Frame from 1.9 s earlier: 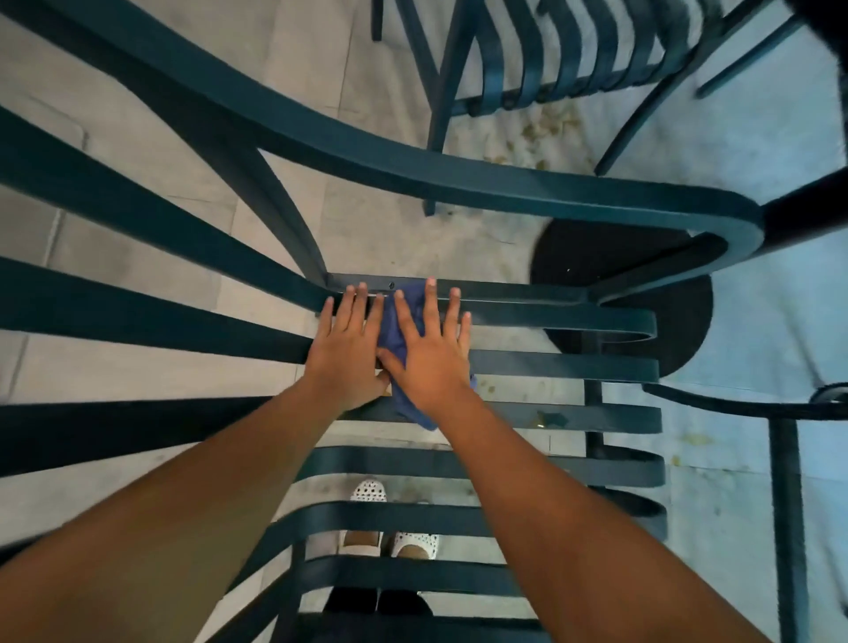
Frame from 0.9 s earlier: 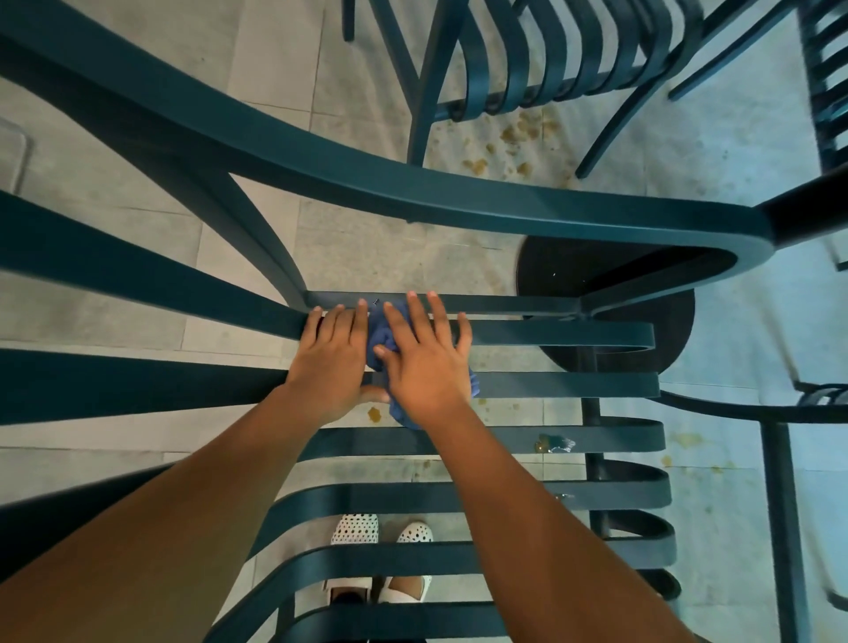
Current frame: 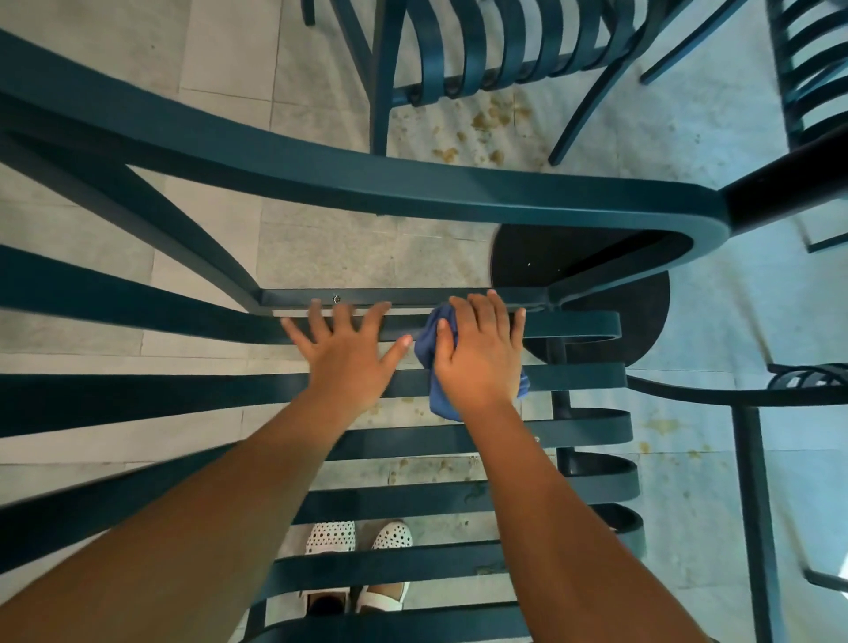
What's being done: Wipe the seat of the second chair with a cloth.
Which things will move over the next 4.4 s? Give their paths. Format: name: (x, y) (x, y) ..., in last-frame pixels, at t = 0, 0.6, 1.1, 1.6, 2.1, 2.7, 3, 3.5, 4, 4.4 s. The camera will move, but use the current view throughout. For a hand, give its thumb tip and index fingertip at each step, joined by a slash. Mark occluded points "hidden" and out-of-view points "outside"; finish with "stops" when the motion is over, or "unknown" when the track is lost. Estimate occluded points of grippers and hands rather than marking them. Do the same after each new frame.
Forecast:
blue cloth: (464, 361) (544, 359) (544, 357) (414, 353) (366, 393) (423, 402) (391, 406) (492, 396) (544, 391) (554, 384)
left hand: (407, 329)/(385, 296) (430, 336)/(418, 309) (362, 344)/(338, 319) (358, 353)/(342, 318) (335, 429)/(312, 350) (354, 401)/(324, 366) (349, 401)/(331, 381) (379, 396)/(343, 377) (444, 393)/(415, 373) (445, 392)/(417, 370)
right hand: (444, 321)/(454, 308) (545, 315)/(553, 299) (549, 318)/(576, 294) (391, 364)/(403, 319) (347, 415)/(367, 358) (429, 399)/(434, 360) (370, 400)/(386, 351) (487, 376)/(504, 351) (546, 366)/(577, 344) (539, 393)/(567, 368)

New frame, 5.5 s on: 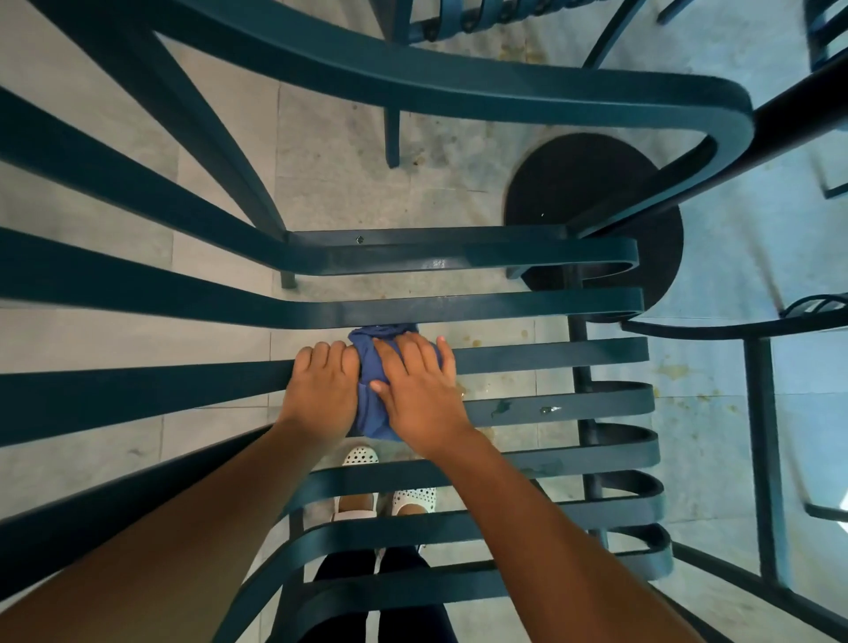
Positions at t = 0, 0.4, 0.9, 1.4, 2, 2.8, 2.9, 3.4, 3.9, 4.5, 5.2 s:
blue cloth: (392, 379) (474, 374) (487, 375) (596, 359) (471, 425) (392, 442) (418, 435) (437, 431) (494, 425) (611, 404) (451, 458)
left hand: (347, 384)/(342, 364) (392, 376)/(354, 363) (388, 376)/(351, 364) (405, 394)/(387, 344) (401, 416)/(379, 352) (365, 447)/(359, 386) (377, 442)/(364, 391) (401, 428)/(371, 403) (421, 423)/(370, 400) (413, 424)/(372, 391) (382, 495)/(361, 430)
right hand: (382, 375)/(389, 346) (464, 362)/(470, 340) (479, 355)/(490, 345) (592, 350)/(628, 335) (461, 428)/(475, 390) (383, 452)/(376, 398) (411, 441)/(410, 395) (420, 418)/(441, 391) (493, 410)/(509, 389) (629, 390)/(655, 371) (452, 484)/(458, 426)

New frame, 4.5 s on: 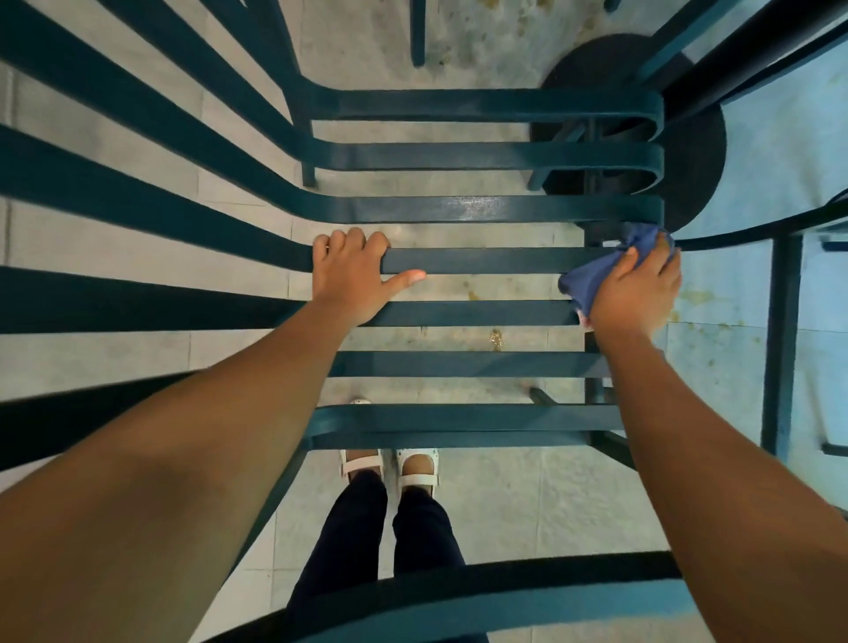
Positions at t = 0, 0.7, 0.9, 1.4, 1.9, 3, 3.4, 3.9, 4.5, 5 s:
blue cloth: (619, 272) (452, 298) (448, 312) (360, 318) (378, 324) (566, 330) (567, 334) (643, 352) (439, 373) (384, 392)
left hand: (418, 268)/(381, 245) (385, 330)/(368, 268) (375, 335)/(363, 278) (354, 341)/(332, 277) (386, 364)/(352, 281) (466, 372)/(435, 287) (513, 367)/(495, 295) (451, 379)/(461, 323) (375, 416)/(368, 349) (380, 406)/(370, 366)
right hand: (638, 252)/(668, 237) (451, 320)/(460, 268) (422, 335)/(440, 278) (342, 371)/(338, 308) (355, 359)/(349, 296) (522, 346)/(570, 296) (511, 333)/(580, 309) (629, 326)/(689, 345) (393, 417)/(421, 342) (406, 456)/(392, 404)

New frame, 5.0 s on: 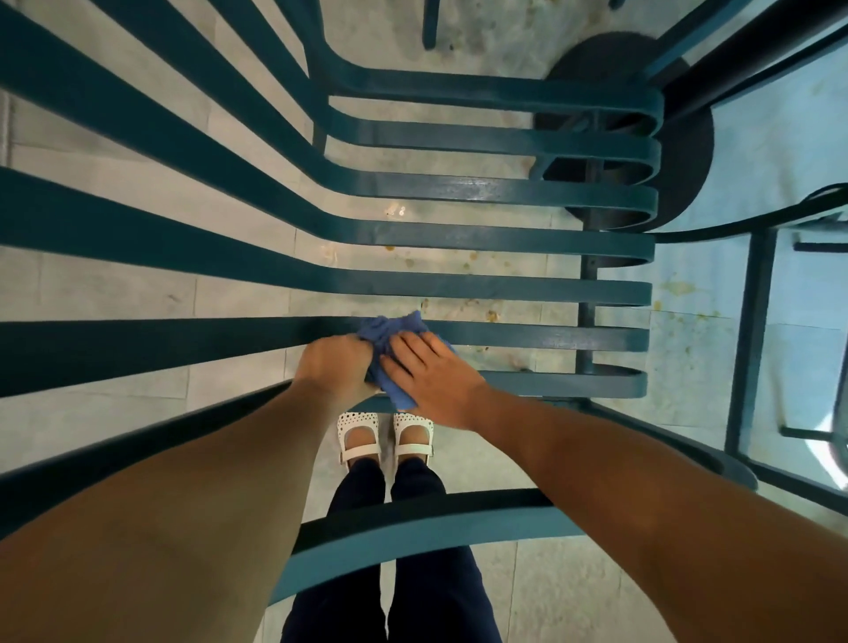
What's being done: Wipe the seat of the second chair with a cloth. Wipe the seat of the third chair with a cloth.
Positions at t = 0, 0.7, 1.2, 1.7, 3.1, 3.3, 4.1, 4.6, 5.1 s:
blue cloth: (396, 355) (471, 378) (454, 377) (536, 383) (601, 381) (606, 388) (741, 422) outside outside
left hand: (394, 366)/(384, 330) (401, 390)/(380, 372) (443, 379)/(416, 381) (439, 384)/(413, 356) (444, 383)/(419, 364) (479, 386)/(461, 360) (785, 428)/(737, 426) outside outside
right hand: (416, 413)/(403, 367) (479, 392)/(475, 356) (455, 402)/(455, 363) (532, 399)/(532, 359) (591, 415)/(600, 358) (571, 401)/(582, 358) (797, 455)/(792, 407) outside outside

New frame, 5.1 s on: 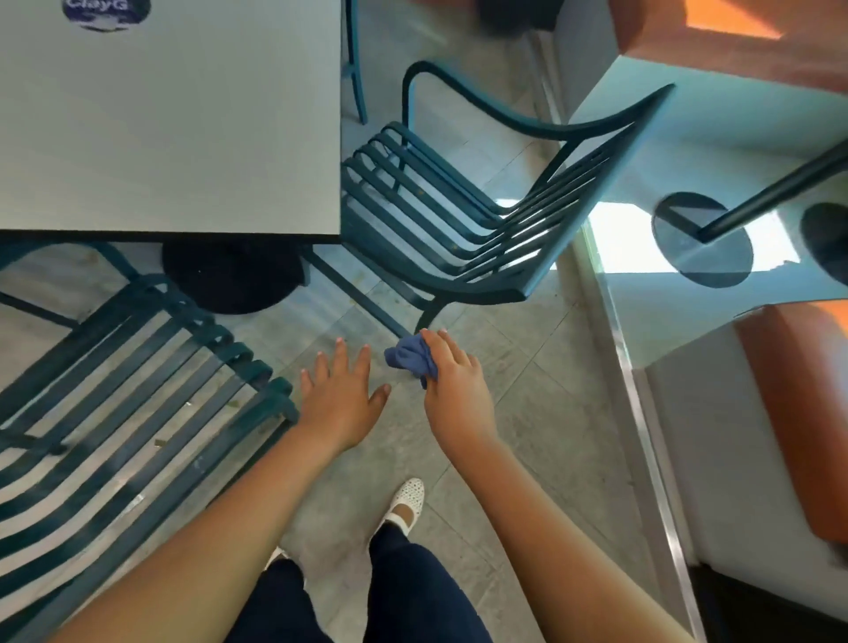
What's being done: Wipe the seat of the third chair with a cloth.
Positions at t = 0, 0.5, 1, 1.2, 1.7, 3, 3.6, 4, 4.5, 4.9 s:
blue cloth: (416, 358) (524, 258) (585, 156) (592, 135) (574, 104) (456, 138) (420, 215) (401, 254) (404, 274) (406, 283)
left hand: (390, 375)/(366, 333) (480, 288)/(446, 260) (538, 196)/(502, 185) (545, 180)/(510, 174) (543, 160)/(516, 192) (466, 171)/(457, 205) (441, 221)/(426, 255) (423, 253)/(409, 287) (422, 283)/(404, 305) (414, 280)/(407, 301)
right hand: (439, 372)/(429, 325) (539, 262)/(546, 226) (576, 125)/(583, 139) (575, 111)/(591, 128) (567, 101)/(569, 100) (464, 143)/(438, 140) (425, 219)/(404, 222) (405, 255)/(388, 261) (410, 279)/(390, 289) (423, 281)/(403, 306)

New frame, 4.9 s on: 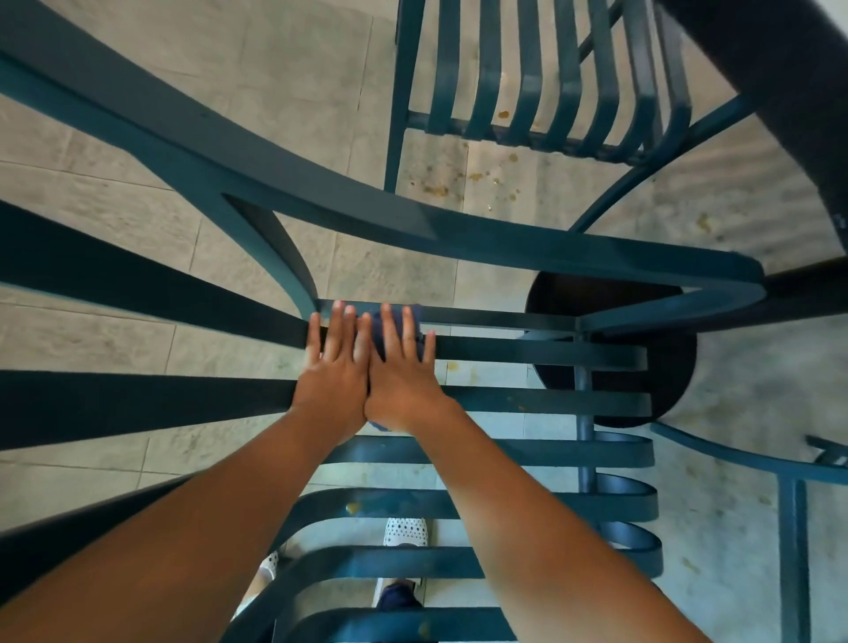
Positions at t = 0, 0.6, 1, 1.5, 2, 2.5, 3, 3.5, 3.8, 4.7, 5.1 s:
blue cloth: (392, 355) (399, 368) (498, 367) (477, 357) (521, 357) (606, 361) (579, 387) (427, 400) (407, 406) (526, 413) (523, 412)
left hand: (382, 368)/(361, 303) (385, 360)/(369, 294) (424, 358)/(397, 321) (430, 353)/(398, 332) (432, 354)/(386, 343) (432, 355)/(388, 342) (428, 384)/(402, 313) (398, 469)/(382, 353) (395, 480)/(374, 355) (422, 407)/(384, 392) (426, 408)/(385, 392)
right hand: (367, 387)/(368, 310) (386, 366)/(386, 323) (490, 370)/(493, 320) (443, 367)/(458, 327) (501, 344)/(504, 341) (601, 344)/(609, 346) (585, 369)/(589, 366) (385, 423)/(393, 379) (364, 418)/(376, 368) (510, 393)/(511, 383) (480, 411)/(499, 375)

